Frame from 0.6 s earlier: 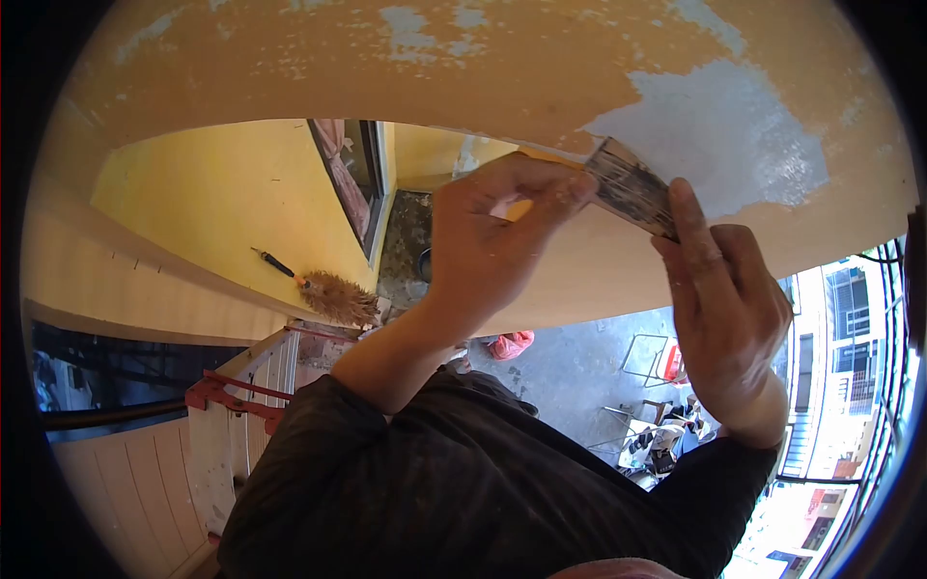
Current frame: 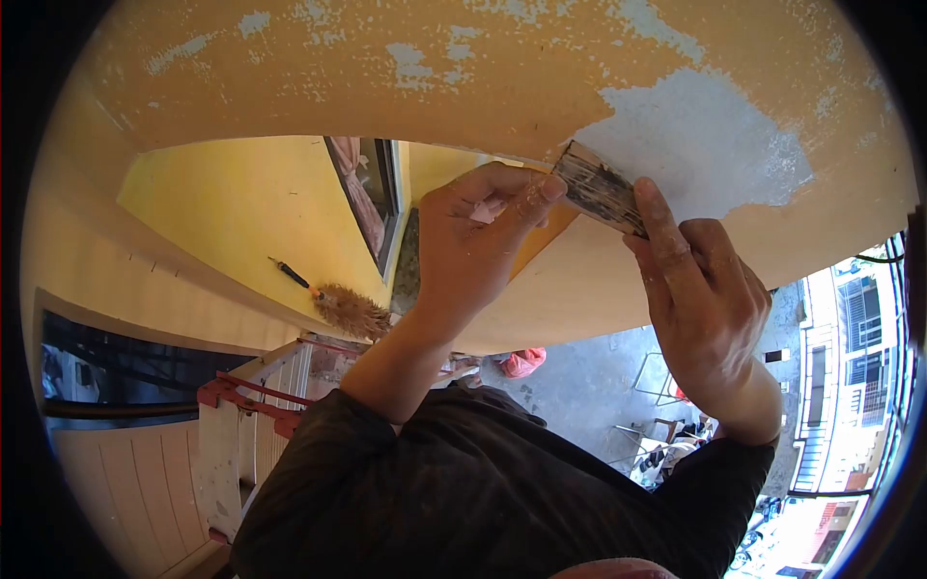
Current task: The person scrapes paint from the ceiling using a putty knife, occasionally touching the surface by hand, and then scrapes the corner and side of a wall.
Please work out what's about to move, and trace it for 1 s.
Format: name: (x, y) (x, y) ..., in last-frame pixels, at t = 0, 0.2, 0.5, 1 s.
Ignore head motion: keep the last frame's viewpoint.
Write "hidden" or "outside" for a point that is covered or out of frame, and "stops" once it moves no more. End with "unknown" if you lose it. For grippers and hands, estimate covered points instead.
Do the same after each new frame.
worn metal putty knife: (605, 193) (619, 200) (622, 203) (605, 199)

